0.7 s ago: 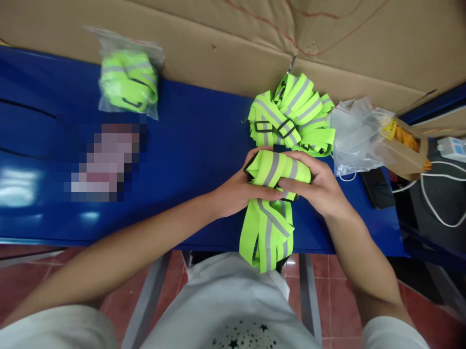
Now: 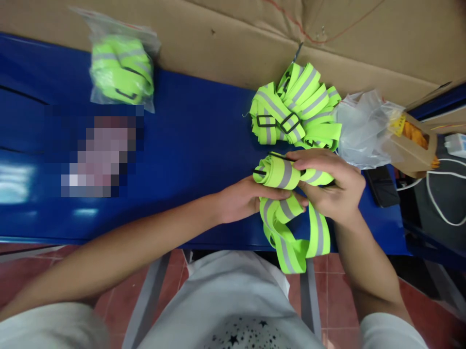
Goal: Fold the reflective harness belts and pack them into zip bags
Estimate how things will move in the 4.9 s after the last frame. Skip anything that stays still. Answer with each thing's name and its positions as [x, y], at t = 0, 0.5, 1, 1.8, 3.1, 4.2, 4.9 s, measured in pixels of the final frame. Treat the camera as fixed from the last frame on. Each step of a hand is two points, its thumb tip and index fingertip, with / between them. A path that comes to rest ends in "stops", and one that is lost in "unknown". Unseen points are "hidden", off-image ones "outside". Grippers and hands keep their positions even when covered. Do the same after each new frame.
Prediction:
neon yellow reflective harness belt: [288, 192] [281, 185] [281, 170] [273, 156] [290, 154] [278, 169] [272, 171]
left hand: [295, 199]/[300, 195] [277, 179]/[294, 170] [283, 181]/[281, 146] [282, 171]/[279, 121] [282, 167]/[269, 115] [278, 189]/[277, 147] [268, 144]/[280, 147]
right hand: [296, 176]/[292, 167] [296, 182]/[285, 179] [304, 148]/[289, 137] [265, 190]/[260, 176] [290, 163]/[282, 140] [299, 183]/[306, 123] [281, 188]/[275, 174]

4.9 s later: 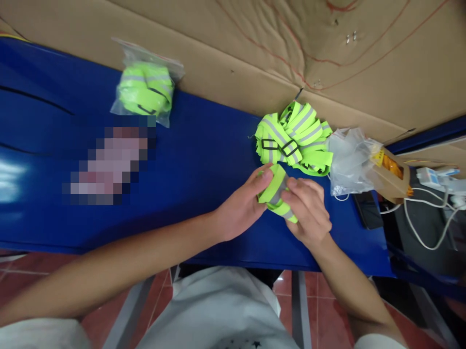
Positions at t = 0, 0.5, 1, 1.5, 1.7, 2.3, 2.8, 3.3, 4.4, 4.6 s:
neon yellow reflective harness belt: [277, 191] [270, 178] [283, 190] [255, 154] [250, 155] [273, 202] [278, 191] [277, 198] [275, 186] [272, 179]
clear plastic zip bag: hidden hidden [348, 159] [313, 154] [306, 170] [329, 159] [310, 140] [297, 141] [304, 141] [296, 139]
left hand: [277, 170]/[285, 171] [286, 183]/[285, 170] [288, 196]/[288, 177] [253, 156]/[266, 138] [243, 151]/[257, 137] [285, 212]/[276, 185] [282, 189]/[287, 174] [288, 205]/[287, 172] [280, 178]/[282, 160] [278, 172]/[277, 149]
right hand: [282, 206]/[278, 194] [274, 223]/[271, 183] [348, 157]/[352, 151] [344, 170]/[330, 167] [330, 177]/[321, 167] [306, 187]/[296, 177] [304, 184]/[316, 169] [307, 179]/[310, 165] [301, 181]/[306, 179] [298, 184]/[295, 183]

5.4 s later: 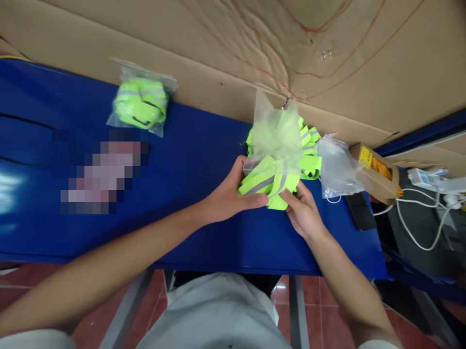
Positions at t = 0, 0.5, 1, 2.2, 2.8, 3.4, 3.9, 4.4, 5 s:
neon yellow reflective harness belt: [271, 183] [269, 191] [270, 196] [264, 193] [265, 186] [258, 202] [270, 179] [283, 181] [271, 186]
clear plastic zip bag: [275, 138] [266, 149] [272, 150] [257, 154] [250, 129] [246, 145] [240, 149] [256, 168] [224, 164]
left hand: [272, 194]/[258, 172] [265, 176]/[256, 177] [278, 196]/[270, 167] [273, 195]/[272, 181] [281, 198]/[277, 178] [274, 207]/[275, 160] [285, 198]/[282, 182] unknown
right hand: [279, 187]/[274, 172] [271, 194]/[269, 187] [270, 196]/[273, 177] [276, 199]/[277, 173] [275, 200]/[279, 166] [264, 217]/[265, 174] [274, 191]/[298, 156] [291, 193]/[285, 170] [273, 198]/[266, 190]

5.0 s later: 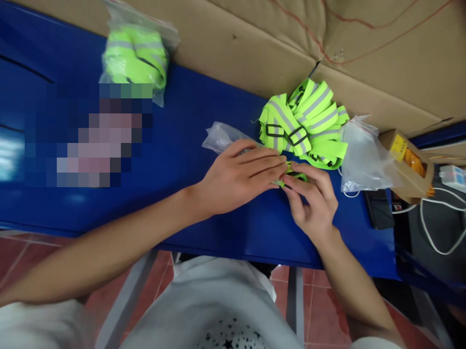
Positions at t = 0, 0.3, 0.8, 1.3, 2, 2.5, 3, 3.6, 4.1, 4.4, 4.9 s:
neon yellow reflective harness belt: [288, 174] [288, 179] [283, 177] [279, 175] [279, 181] [273, 184] [282, 183] [280, 189] [276, 188] [276, 200] [273, 196]
clear plastic zip bag: [233, 143] [227, 142] [223, 140] [226, 137] [225, 148] [227, 147] [236, 142] [246, 164] [246, 168] [248, 177] [258, 181]
left hand: [279, 185]/[290, 169] [279, 187]/[291, 172] [277, 186]/[284, 155] [275, 188]/[283, 163] [276, 202]/[285, 169] [262, 182]/[276, 168] [270, 180]/[292, 168] [267, 181]/[298, 161] [273, 188]/[296, 160] [277, 198]/[301, 181] [284, 212]/[304, 177]
right hand: [287, 188]/[282, 179] [295, 185]/[295, 177] [282, 193]/[289, 168] [283, 190]/[273, 176] [287, 193]/[278, 182] [273, 201]/[260, 191] [296, 196]/[297, 163] [297, 184]/[305, 171] [287, 186]/[295, 163] [276, 198]/[278, 179] [281, 206]/[278, 179]

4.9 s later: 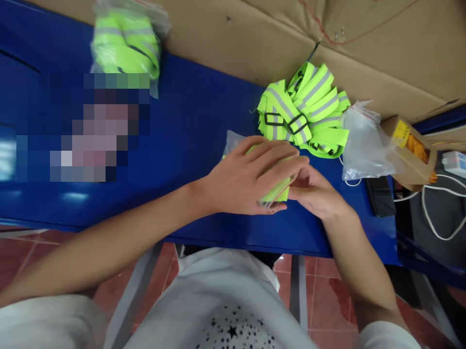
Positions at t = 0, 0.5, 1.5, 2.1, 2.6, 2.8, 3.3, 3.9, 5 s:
neon yellow reflective harness belt: [274, 184] [273, 180] [253, 225] [250, 233] [241, 238] [246, 228] [240, 202] [242, 192] [243, 200]
clear plastic zip bag: [258, 170] [277, 179] [256, 214] [259, 228] [254, 235] [257, 219] [249, 190] [249, 181] [247, 191]
left hand: [285, 201]/[305, 164] [296, 218]/[321, 130] [279, 216]/[289, 181] [277, 241]/[286, 215] [273, 250]/[277, 233] [282, 210]/[278, 215] [271, 173]/[268, 175] [250, 131]/[263, 151] [252, 140]/[257, 164]
right hand: [283, 194]/[278, 168] [300, 187]/[285, 181] [271, 216]/[259, 206] [295, 203]/[290, 182] [288, 199]/[286, 192] [296, 205]/[286, 170] [298, 197]/[303, 191] [295, 176]/[293, 172] [287, 175]/[292, 184]

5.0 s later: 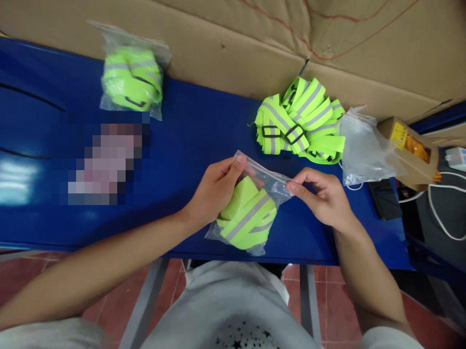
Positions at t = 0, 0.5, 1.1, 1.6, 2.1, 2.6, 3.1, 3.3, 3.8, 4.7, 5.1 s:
neon yellow reflective harness belt: [246, 213] [248, 219] [250, 226] [249, 232] [249, 237] [249, 237] [247, 240] [251, 241] [255, 220] [254, 180] [201, 112]
clear plastic zip bag: [249, 204] [251, 209] [253, 217] [251, 222] [251, 226] [251, 228] [249, 231] [253, 234] [257, 212] [263, 174] [203, 105]
left hand: [251, 156]/[257, 177] [256, 161]/[264, 179] [262, 170]/[266, 191] [264, 179]/[265, 197] [267, 182]/[266, 197] [265, 181]/[265, 191] [270, 193]/[267, 198] [269, 187]/[268, 198] [271, 214]/[273, 162] [262, 185]/[261, 145] [205, 109]/[177, 67]
right hand: [287, 186]/[293, 193] [284, 189]/[288, 193] [280, 192]/[284, 196] [275, 195]/[280, 200] [273, 197]/[275, 199] [273, 198]/[275, 199] [269, 201]/[274, 203] [272, 200]/[275, 202] [287, 183]/[286, 189] [314, 162]/[302, 161] [304, 173]/[296, 166]

